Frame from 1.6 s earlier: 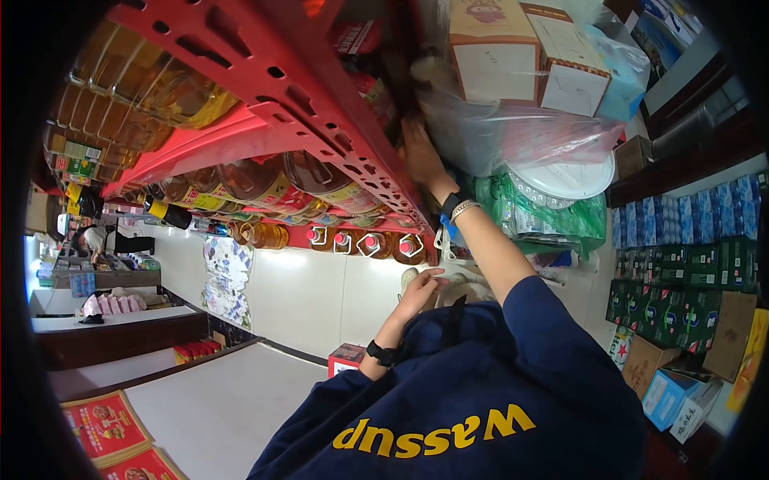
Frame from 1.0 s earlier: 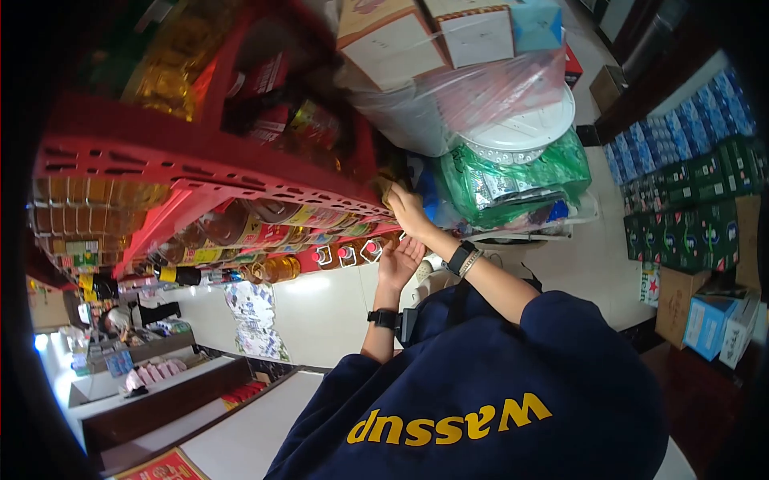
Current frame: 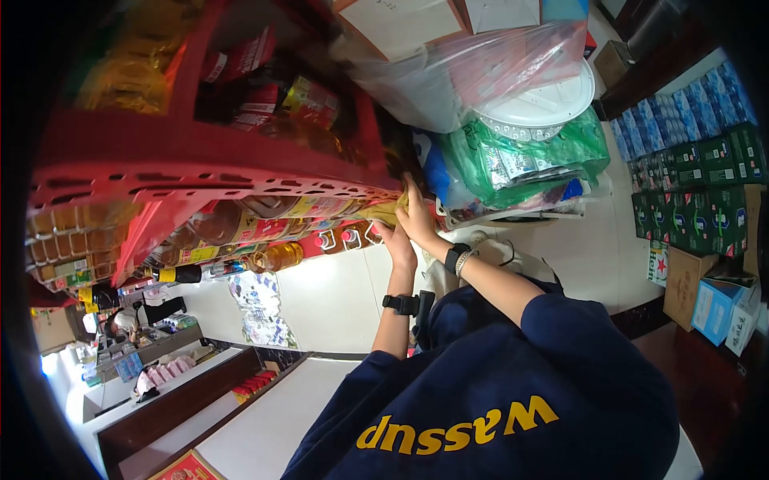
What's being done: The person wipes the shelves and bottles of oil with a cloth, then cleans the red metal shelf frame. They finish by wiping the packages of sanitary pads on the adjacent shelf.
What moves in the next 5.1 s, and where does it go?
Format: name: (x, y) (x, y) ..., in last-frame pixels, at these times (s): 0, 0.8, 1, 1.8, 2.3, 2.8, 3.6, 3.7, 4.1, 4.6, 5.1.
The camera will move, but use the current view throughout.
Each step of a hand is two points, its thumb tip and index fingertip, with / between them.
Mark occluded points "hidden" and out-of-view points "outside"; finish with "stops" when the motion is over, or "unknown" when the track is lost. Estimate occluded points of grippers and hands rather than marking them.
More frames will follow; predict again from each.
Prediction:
olive-yellow cloth: (387, 211) (410, 213) (415, 213) (381, 215) (259, 188) (354, 215) (308, 241) (310, 240) (322, 241) (333, 240) (352, 231)
left hand: (402, 218)/(382, 205) (417, 220)/(407, 198) (420, 216)/(413, 203) (373, 237)/(381, 210) (298, 229)/(286, 199) (379, 247)/(370, 226) (308, 253)/(309, 238) (308, 250)/(309, 237) (325, 250)/(324, 238) (340, 244)/(340, 234) (341, 231)/(322, 209)
right hand: (400, 207)/(410, 173) (421, 206)/(424, 197) (423, 209)/(426, 201) (393, 215)/(411, 189) (273, 172)/(297, 131) (358, 220)/(377, 205) (312, 228)/(317, 211) (315, 228)/(318, 207) (325, 229)/(321, 210) (337, 236)/(324, 216) (371, 223)/(377, 209)

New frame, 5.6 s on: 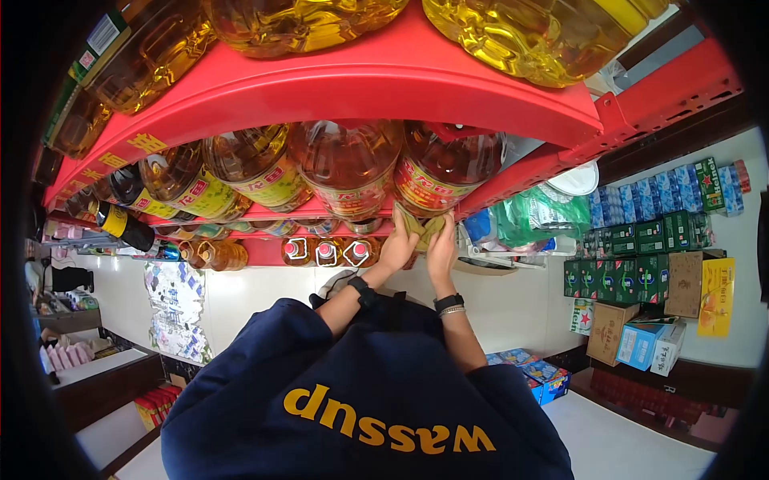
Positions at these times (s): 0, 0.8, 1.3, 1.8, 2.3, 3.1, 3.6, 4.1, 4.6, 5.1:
olive-yellow cloth: (422, 228) (433, 235) (414, 238) (412, 256) (390, 221) (325, 174) (341, 214) (340, 225) (221, 170) (234, 168)
left hand: (414, 235)/(392, 206) (418, 250)/(408, 222) (416, 253)/(408, 230) (406, 269)/(409, 257) (365, 253)/(363, 224) (318, 196)/(301, 178) (341, 228)/(324, 214) (340, 237)/(320, 221) (211, 166)/(198, 162) (218, 183)/(202, 171)
right hand: (439, 231)/(448, 214) (468, 233)/(470, 223) (437, 228)/(457, 209) (434, 242)/(449, 228) (414, 228)/(445, 206) (335, 187)/(377, 158) (351, 223)/(380, 204) (362, 237)/(381, 216) (236, 170)/(251, 125) (243, 183)/(257, 142)

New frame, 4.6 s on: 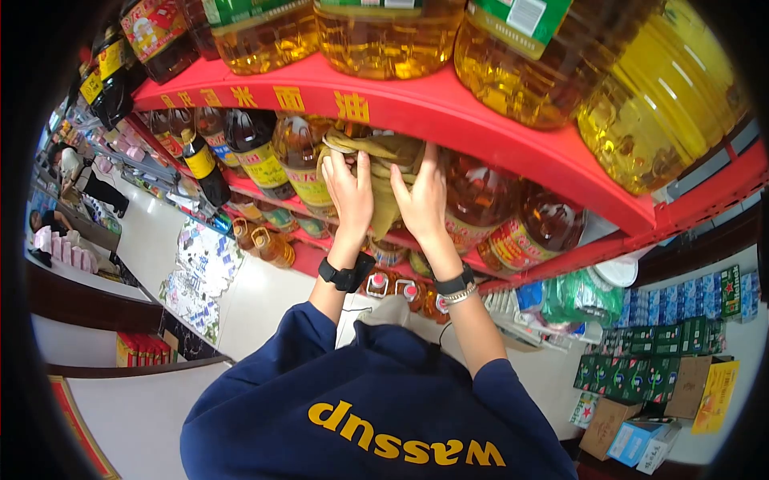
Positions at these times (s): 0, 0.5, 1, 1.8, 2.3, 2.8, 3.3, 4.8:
olive-yellow cloth: (380, 166) (379, 170) (386, 232) (605, 209) (608, 184) (578, 182) (486, 138) (478, 132)
left hand: (369, 159)/(354, 149) (358, 175)/(344, 159) (375, 236)/(361, 225) (585, 231)/(590, 186) (588, 204)/(599, 164) (550, 197)/(577, 159) (482, 153)/(488, 112) (474, 165)/(487, 103)
right hand: (396, 172)/(426, 143) (381, 186)/(412, 158) (396, 247)/(407, 224) (610, 225)/(658, 235) (629, 206)/(689, 200) (586, 215)/(632, 192) (488, 173)/(520, 141) (506, 181)/(540, 168)

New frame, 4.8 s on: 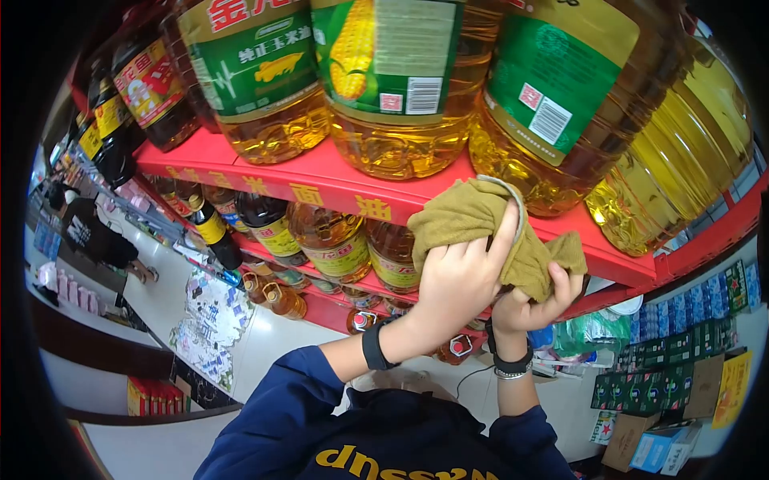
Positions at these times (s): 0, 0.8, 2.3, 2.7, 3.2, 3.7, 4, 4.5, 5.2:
olive-yellow cloth: (495, 230) (314, 190) (607, 276) (531, 259) (571, 255) (415, 221) (301, 199) (265, 188) (197, 167)
left hand: (491, 258)/(504, 203) (328, 188)/(309, 157) (605, 307)/(634, 276) (514, 271)/(543, 243) (558, 249)/(595, 247) (417, 244)/(454, 228) (303, 216)/(317, 188) (263, 208)/(256, 170) (200, 165)/(194, 139)
right hand: (521, 277)/(552, 262) (339, 223)/(342, 186) (623, 295)/(654, 271) (530, 294)/(574, 268) (612, 283)/(645, 285) (480, 249)/(526, 233) (359, 217)/(382, 193) (326, 230)/(333, 204) (247, 216)/(241, 191)

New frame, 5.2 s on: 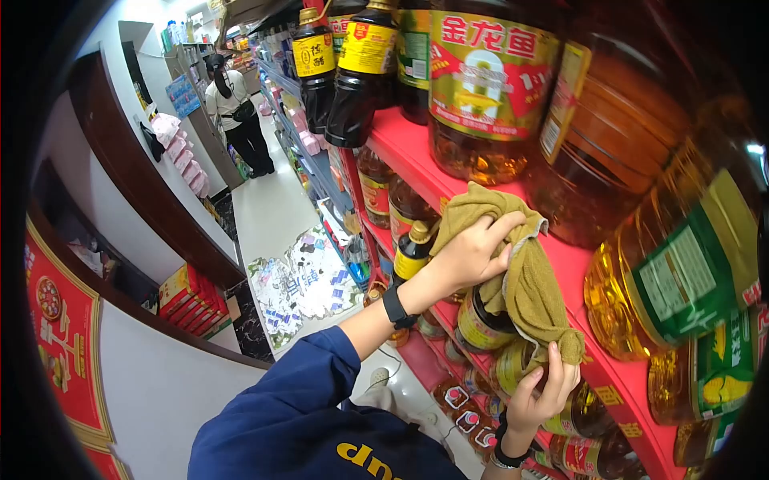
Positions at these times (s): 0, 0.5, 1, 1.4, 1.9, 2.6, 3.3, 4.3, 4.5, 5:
olive-yellow cloth: (511, 258) (461, 206) (406, 139) (398, 133) (411, 156) (391, 137) (489, 228) (441, 207) (435, 199) (436, 194)
left hand: (507, 249)/(525, 218) (453, 220)/(466, 191) (409, 133)/(415, 127) (404, 132)/(415, 132) (414, 167)/(420, 136) (395, 142)/(400, 121) (482, 292)/(518, 226) (441, 245)/(454, 194) (437, 236)/(453, 195) (443, 234)/(451, 186)
right hand: (546, 371)/(560, 347) (488, 262)/(500, 233) (402, 176)/(414, 154) (398, 170)/(402, 154) (428, 190)/(429, 168) (398, 170)/(402, 148) (527, 256)/(539, 232) (482, 225)/(508, 205) (465, 198)/(508, 163) (457, 182)/(519, 156)

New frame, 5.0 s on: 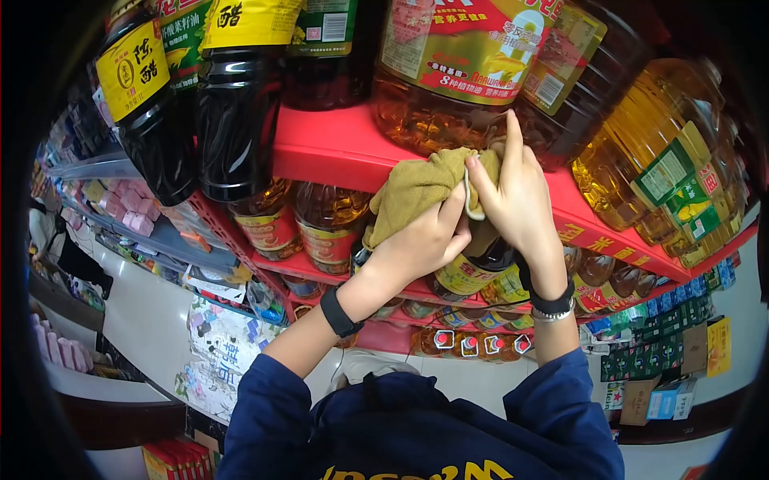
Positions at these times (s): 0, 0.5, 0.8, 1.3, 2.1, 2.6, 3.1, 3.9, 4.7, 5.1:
olive-yellow cloth: (435, 190) (440, 192) (449, 193) (496, 184) (487, 184) (450, 188) (443, 201) (310, 179) (299, 191) (255, 234)
left hand: (463, 228)/(462, 174) (461, 226)/(468, 170) (466, 240)/(472, 180) (555, 207)/(538, 159) (537, 214)/(534, 168) (468, 220)/(482, 174) (437, 236)/(448, 185) (312, 199)/(306, 167) (287, 197)/(278, 173) (257, 248)/(251, 220)
right hand: (467, 165)/(517, 115) (470, 159)/(519, 112) (497, 191)/(533, 153) (555, 175)/(572, 167) (552, 183)/(574, 158) (503, 212)/(513, 169) (502, 227)/(514, 202) (344, 226)/(331, 185) (325, 235)/(319, 192) (282, 290)/(284, 252)

